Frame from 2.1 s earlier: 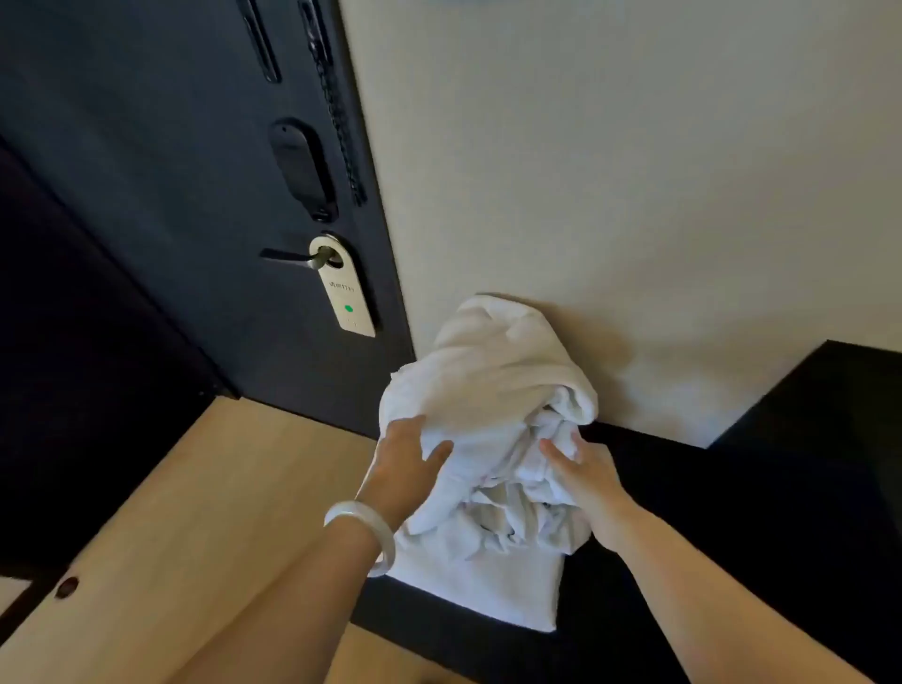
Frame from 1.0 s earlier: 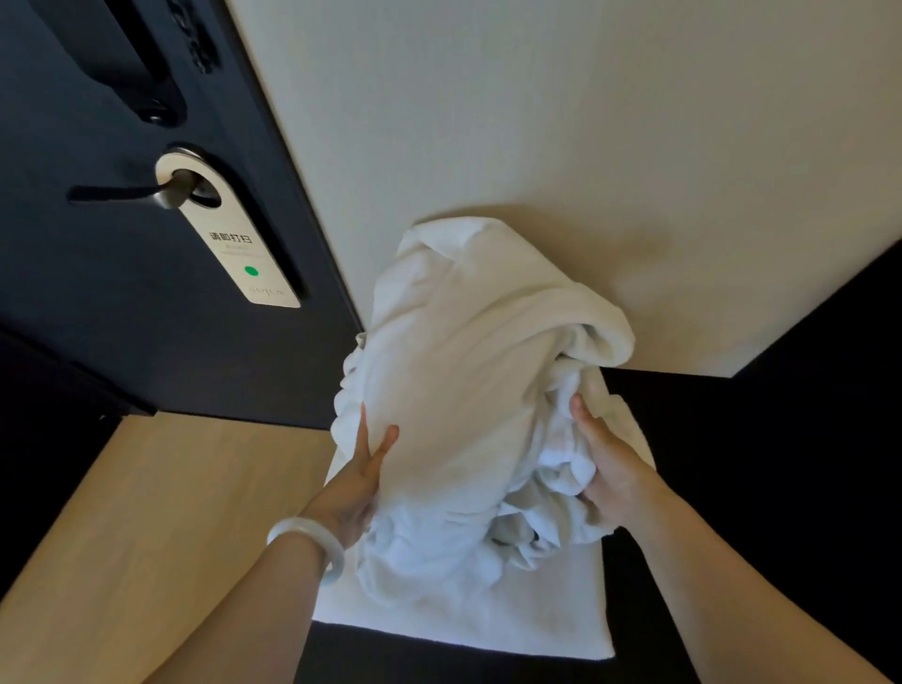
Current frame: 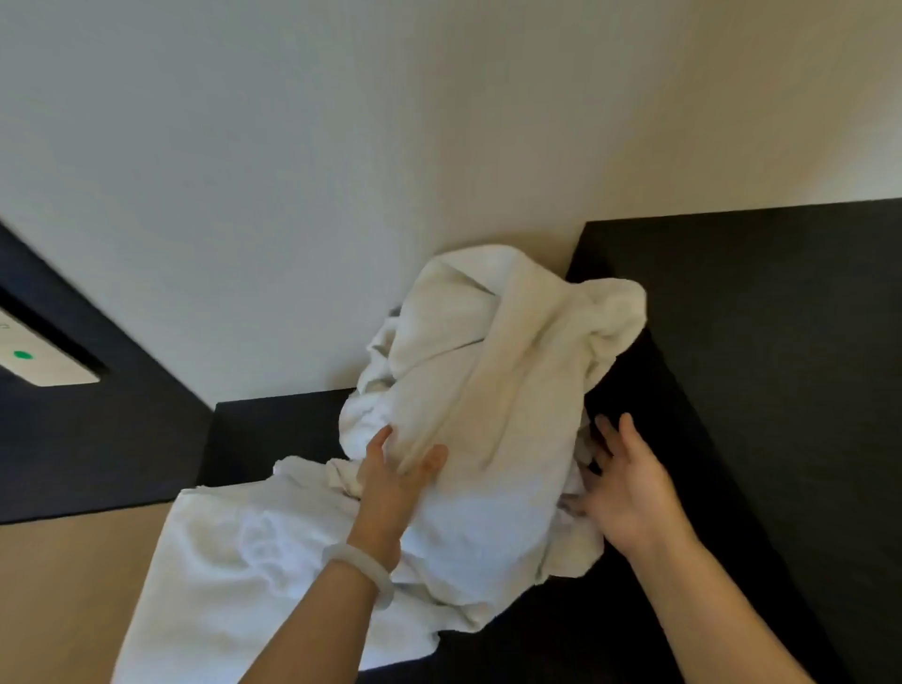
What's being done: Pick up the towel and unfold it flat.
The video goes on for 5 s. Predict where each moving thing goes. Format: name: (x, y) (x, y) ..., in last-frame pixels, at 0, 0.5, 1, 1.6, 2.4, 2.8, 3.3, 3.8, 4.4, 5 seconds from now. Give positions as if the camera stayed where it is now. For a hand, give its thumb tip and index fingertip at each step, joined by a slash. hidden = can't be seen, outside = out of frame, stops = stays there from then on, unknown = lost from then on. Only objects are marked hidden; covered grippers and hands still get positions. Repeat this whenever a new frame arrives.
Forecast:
white bath towel: (486, 409) (462, 433) (449, 424) (469, 389) (474, 392) (489, 363) (627, 134) outside (898, 237) (892, 273)
bunch of crumpled white towels: (423, 578) (415, 580) (458, 571) (408, 484) (488, 541) (582, 416) stops
left hand: (451, 440)/(398, 415) (401, 480)/(328, 455) (345, 457)/(331, 456) (391, 407)/(354, 381) (465, 395)/(437, 343) (529, 449)/(460, 361) outside outside (895, 286)/(886, 250) (888, 343)/(858, 297)
right hand: (615, 409)/(597, 405) (452, 412)/(466, 363) (458, 368)/(487, 324) (414, 387)/(432, 351) (489, 402)/(502, 340) (568, 332)/(559, 348) outside outside outside outside

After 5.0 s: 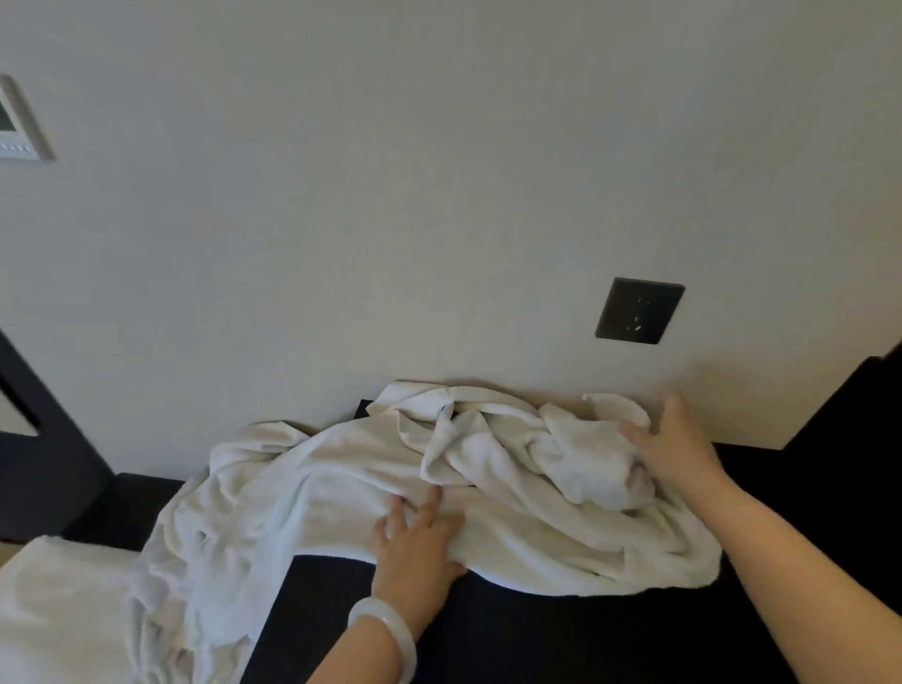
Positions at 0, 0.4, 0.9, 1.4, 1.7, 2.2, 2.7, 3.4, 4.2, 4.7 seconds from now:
white bath towel: (458, 494) (533, 502) (575, 532) (575, 541) (580, 525) (725, 453) (692, 476) (586, 572) (606, 551) (630, 401)
left hand: (459, 550)/(464, 507) (490, 535)/(512, 542) (515, 618)/(504, 586) (548, 569)/(563, 562) (510, 550)/(514, 538) (746, 326)/(729, 357) (659, 508)/(608, 403) (546, 503)/(534, 443) (591, 514)/(573, 529) (539, 174)/(557, 214)
right hand: (611, 421)/(642, 389) (717, 492)/(729, 502) (760, 672)/(748, 658) (620, 634)/(589, 597) (803, 592)/(764, 570) (784, 480)/(753, 402) (746, 383)/(702, 376) (600, 460)/(606, 406) (589, 618)/(573, 506) (736, 285)/(753, 310)

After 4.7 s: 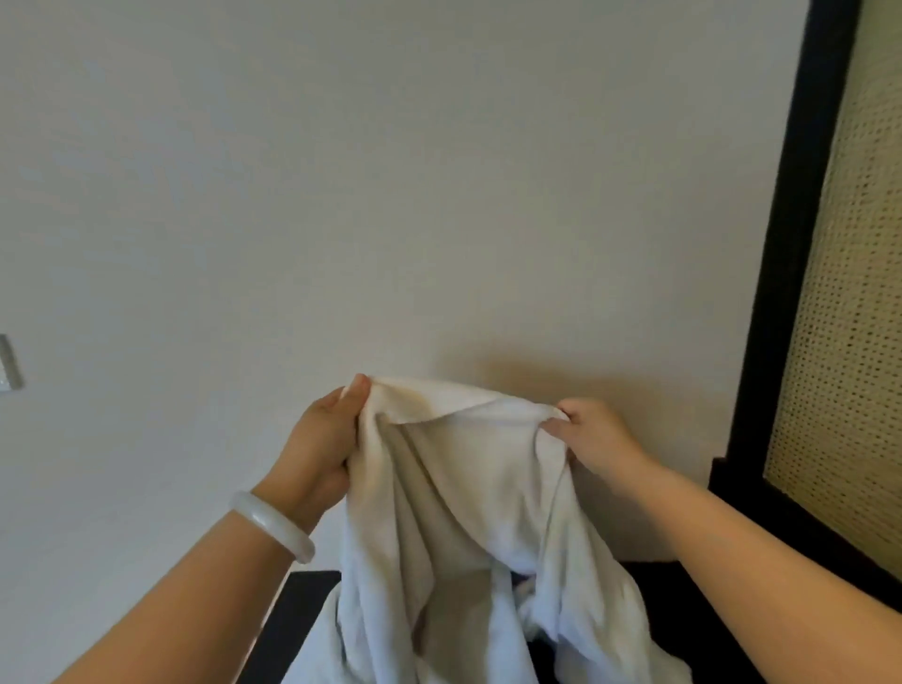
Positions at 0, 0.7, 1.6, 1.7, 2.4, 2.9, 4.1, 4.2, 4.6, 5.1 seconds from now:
white bath towel: (465, 536) (463, 480) (462, 679) outside outside (488, 659) outside (455, 682) (462, 680) (471, 668)
left hand: (366, 377)/(392, 398) (424, 314)/(422, 340) outside outside outside (497, 655)/(488, 619) (583, 668)/outside (586, 680)/(592, 683) outside outside
right hand: (545, 426)/(556, 445) (541, 418)/(547, 421) outside outside (633, 673)/(605, 655) (690, 575)/(660, 544) outside/(566, 662) outside/(574, 657) outside outside

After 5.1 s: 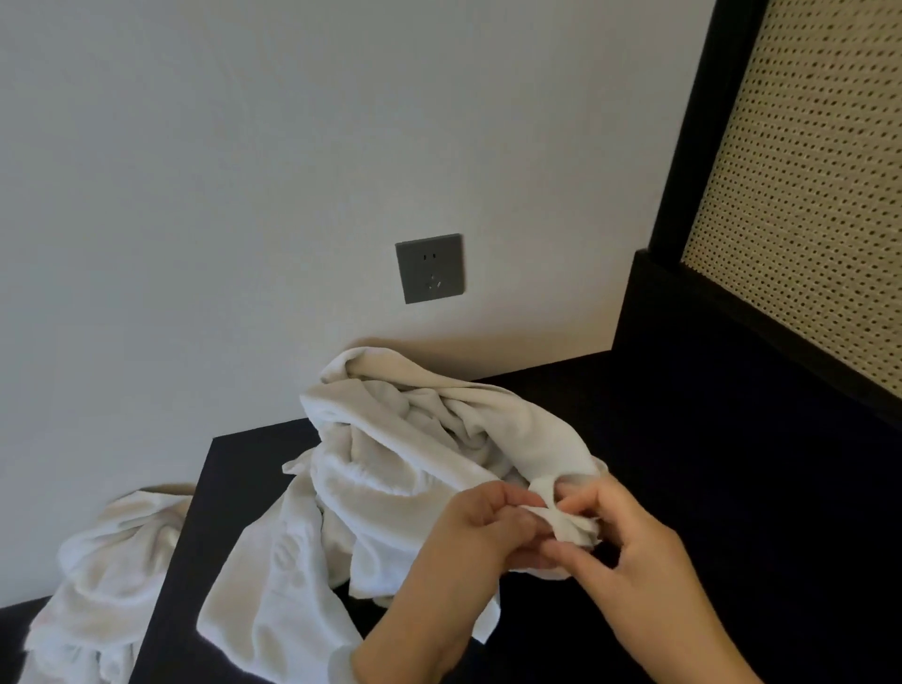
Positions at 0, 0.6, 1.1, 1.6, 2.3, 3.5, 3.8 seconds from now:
white bath towel: (388, 494) (495, 573) (550, 552) (550, 550) (532, 393) (413, 411) (412, 398)
left hand: (530, 522)/(548, 512) (507, 514)/(502, 501) (629, 393)/(613, 392) (586, 463)/(565, 459) (471, 219)/(425, 220) (332, 388)/(356, 373) (360, 415)/(355, 432)
right hand: (535, 553)/(548, 525) (809, 672)/(820, 675) (799, 660)/(799, 654) (799, 678)/(790, 614) (815, 355)/(813, 326) (427, 88)/(397, 78) (429, 19)/(379, 10)

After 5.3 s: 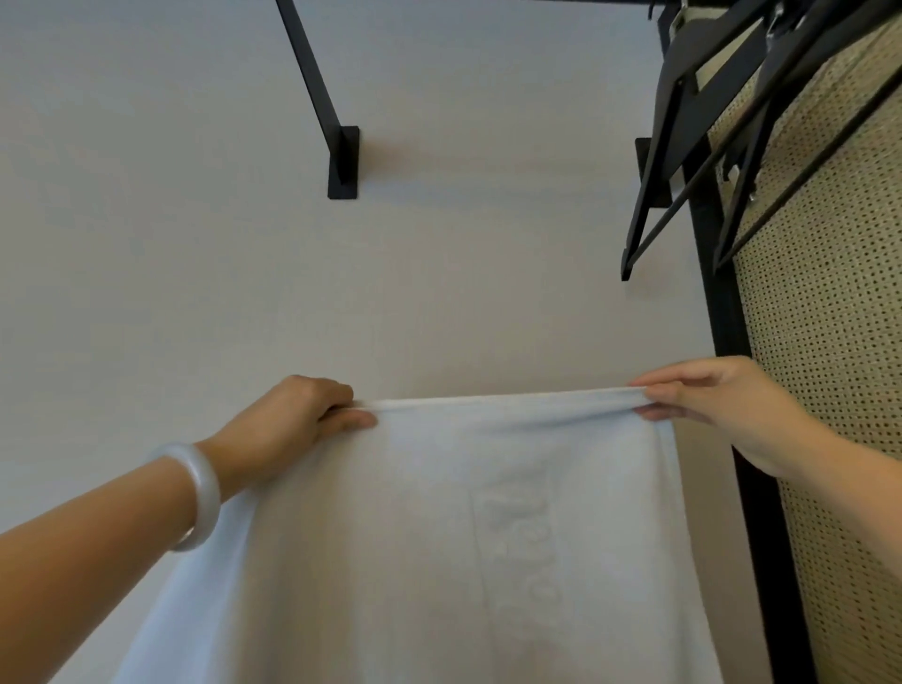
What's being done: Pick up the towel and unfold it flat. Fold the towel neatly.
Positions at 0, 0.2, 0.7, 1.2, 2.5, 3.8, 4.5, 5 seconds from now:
white bath towel: (437, 550) (462, 572) (556, 605) (471, 474) (519, 659) outside outside outside
left hand: (373, 410)/(319, 423) (387, 443)/(335, 447) (417, 609)/(378, 625) (413, 300)/(384, 315) (356, 533)/(371, 538) unknown
right hand: (650, 394)/(637, 381) (659, 454)/(651, 451) (652, 371)/(642, 379) (702, 317)/(697, 303) (670, 526)/(670, 536) unknown

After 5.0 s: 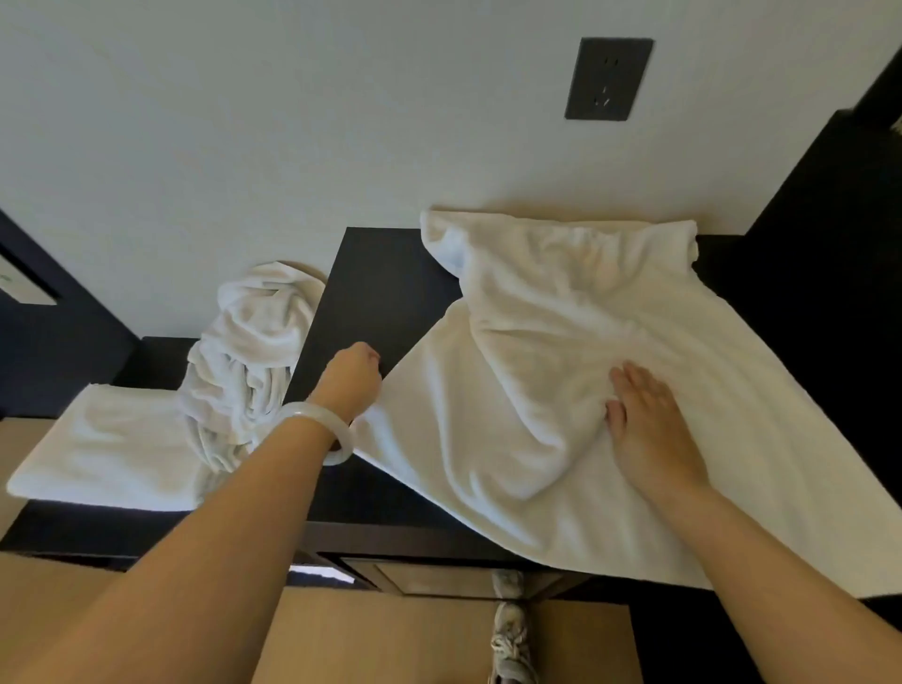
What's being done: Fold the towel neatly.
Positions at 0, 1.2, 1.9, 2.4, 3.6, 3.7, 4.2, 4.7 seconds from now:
white bath towel: (592, 395) (555, 399) (554, 408) (562, 401) (531, 384) (532, 364) (526, 352) (524, 365)
left hand: (373, 366)/(375, 366) (311, 472)/(301, 479) (407, 530)/(402, 496) (391, 381)/(370, 347) (397, 393)/(385, 352) (400, 361)/(387, 324) (373, 448)/(371, 397) (342, 471)/(350, 463)
right hand: (612, 402)/(617, 372) (586, 410)/(606, 364) (524, 420)/(555, 375) (521, 437)/(551, 385) (557, 370)/(578, 336) (547, 340)/(568, 311) (494, 445)/(497, 402) (427, 472)/(425, 470)

